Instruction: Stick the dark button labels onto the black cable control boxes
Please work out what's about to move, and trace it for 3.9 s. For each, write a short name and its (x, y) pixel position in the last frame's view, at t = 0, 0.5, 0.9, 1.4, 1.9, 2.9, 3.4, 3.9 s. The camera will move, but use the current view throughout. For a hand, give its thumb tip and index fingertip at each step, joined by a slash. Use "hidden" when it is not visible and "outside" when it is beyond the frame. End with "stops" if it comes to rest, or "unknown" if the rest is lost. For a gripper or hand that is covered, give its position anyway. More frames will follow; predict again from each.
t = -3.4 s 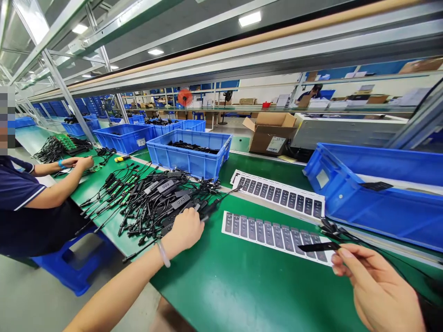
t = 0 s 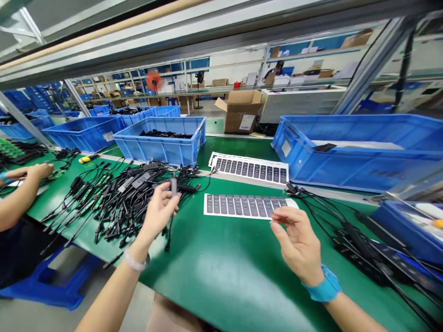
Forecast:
black cable control box: (174, 187) (229, 204) (242, 232) (250, 244) (250, 245) (251, 250) (247, 254) (247, 248)
dark button label: hidden (289, 204) (274, 221) (262, 232) (262, 233) (261, 236) (257, 231) (254, 228)
left hand: (178, 196)/(172, 183) (241, 205)/(238, 192) (257, 240)/(253, 217) (265, 252)/(267, 228) (264, 252)/(267, 228) (270, 249)/(268, 231) (263, 239)/(264, 227) (260, 234)/(261, 242)
right hand: (273, 222)/(274, 214) (303, 213)/(303, 210) (284, 213)/(283, 214) (264, 219)/(268, 223) (263, 220)/(266, 223) (260, 223)/(263, 225) (257, 220)/(257, 214) (256, 216)/(247, 217)

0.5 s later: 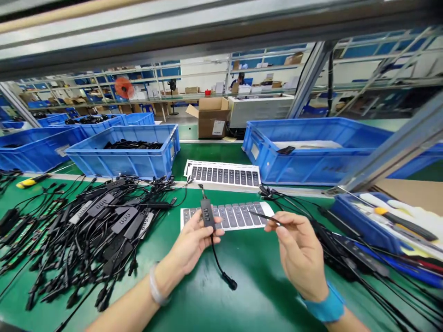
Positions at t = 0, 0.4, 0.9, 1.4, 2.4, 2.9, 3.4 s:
black cable control box: (208, 217) (223, 246) (232, 259) (232, 260) (235, 266) (231, 271) (230, 265)
dark button label: (263, 217) (251, 241) (240, 255) (240, 255) (240, 259) (236, 251) (233, 248)
left hand: (216, 225)/(212, 208) (236, 265)/(231, 233) (245, 280)/(245, 246) (245, 280)/(245, 247) (250, 276)/(247, 248) (243, 263)/(243, 243) (239, 258)/(241, 263)
right hand: (278, 227)/(276, 223) (259, 230)/(258, 229) (241, 238)/(245, 240) (240, 240)/(244, 240) (238, 243)/(241, 243) (235, 237)/(235, 229) (233, 232)/(225, 234)

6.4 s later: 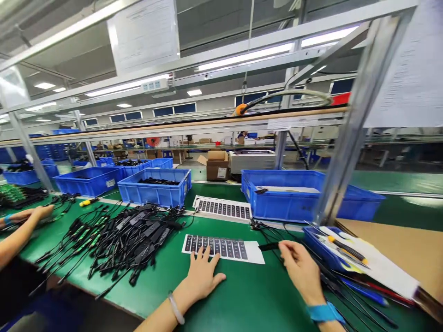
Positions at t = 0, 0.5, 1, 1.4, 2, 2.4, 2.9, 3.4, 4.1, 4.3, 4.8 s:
black cable control box: hidden hidden (173, 221) (188, 216) (220, 231) (228, 244) (230, 247) (231, 248) (230, 247) (231, 247) (232, 250)
dark button label: hidden hidden (256, 260) (249, 249) (243, 234) (234, 241) (232, 246) (233, 247) stops
left hand: (225, 275)/(219, 253) (176, 224)/(174, 224) (179, 227)/(176, 226) (192, 216)/(194, 218) (225, 242)/(222, 232) (232, 259)/(232, 244) (236, 260)/(235, 249) stops

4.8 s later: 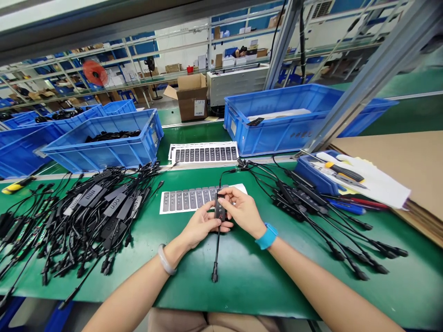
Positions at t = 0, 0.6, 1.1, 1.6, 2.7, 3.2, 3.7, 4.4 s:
black cable control box: hidden hidden hidden hidden hidden (110, 228) (140, 180) (203, 205)
dark button label: hidden hidden hidden hidden (246, 172) (224, 189) (223, 188) (220, 197)
left hand: (228, 221)/(225, 204) (227, 221)/(224, 203) (228, 216)/(227, 216) (220, 209)/(222, 210) (180, 214)/(183, 198) (119, 226)/(115, 224) (140, 185)/(147, 183) (210, 216)/(210, 203)
right hand: (219, 198)/(219, 195) (218, 199)/(223, 189) (217, 197)/(215, 197) (213, 205)/(208, 192) (253, 168)/(257, 170) (232, 185)/(235, 185) (232, 184)/(234, 184) (228, 190)/(228, 192)

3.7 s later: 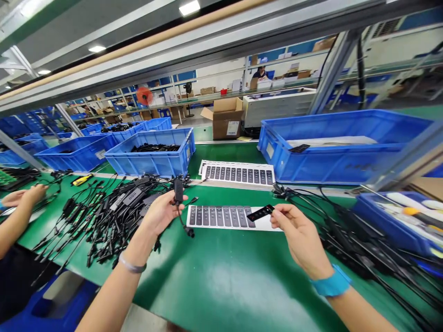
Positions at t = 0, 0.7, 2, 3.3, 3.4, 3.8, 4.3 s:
black cable control box: (179, 190) (236, 226) (246, 239) (247, 239) (248, 235) (245, 237) (252, 229)
dark button label: (260, 213) (258, 222) (248, 239) (248, 240) (249, 235) (246, 237) (252, 229)
left hand: (178, 194)/(183, 193) (245, 240)/(243, 226) (256, 258)/(256, 237) (259, 255)/(258, 241) (260, 256)/(259, 247) (251, 240)/(256, 248) (250, 238)/(252, 242)
right hand: (273, 211)/(274, 211) (268, 216)/(267, 218) (247, 226)/(250, 228) (245, 232)/(252, 220) (241, 241)/(244, 219) (249, 221)/(244, 235) (256, 218)/(250, 206)

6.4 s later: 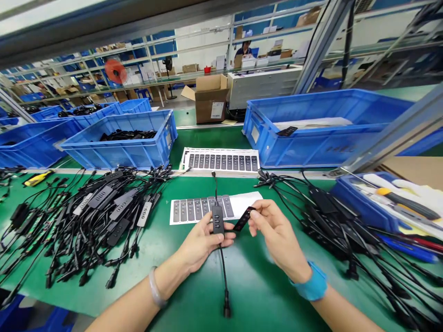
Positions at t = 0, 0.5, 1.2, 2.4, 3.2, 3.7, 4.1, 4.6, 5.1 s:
black cable control box: (218, 220) (230, 234) (231, 236) (230, 231) (296, 190) hidden hidden hidden hidden
dark button label: (243, 219) (234, 235) (233, 237) (230, 231) (296, 190) hidden hidden hidden hidden
black cable control box: hidden hidden hidden hidden hidden hidden hidden (183, 184) (226, 224)
dark button label: (213, 207) (213, 207) (213, 207) (213, 207) (213, 207) (229, 213) (243, 204) (244, 209) (238, 225)
left hand: (230, 239)/(224, 214) (243, 260)/(237, 224) (244, 257)/(239, 223) (242, 245)/(243, 241) (218, 237)/(217, 216) (215, 235)/(215, 218) (152, 218)/(149, 213) (190, 190)/(189, 188) (235, 246)/(229, 220)
right hand: (251, 210)/(251, 210) (232, 224)/(235, 222) (231, 224)/(234, 222) (225, 223)/(221, 219) (292, 192)/(292, 175) (231, 198)/(232, 201) (260, 196)/(260, 197) (254, 202)/(255, 201) (238, 212)/(240, 210)

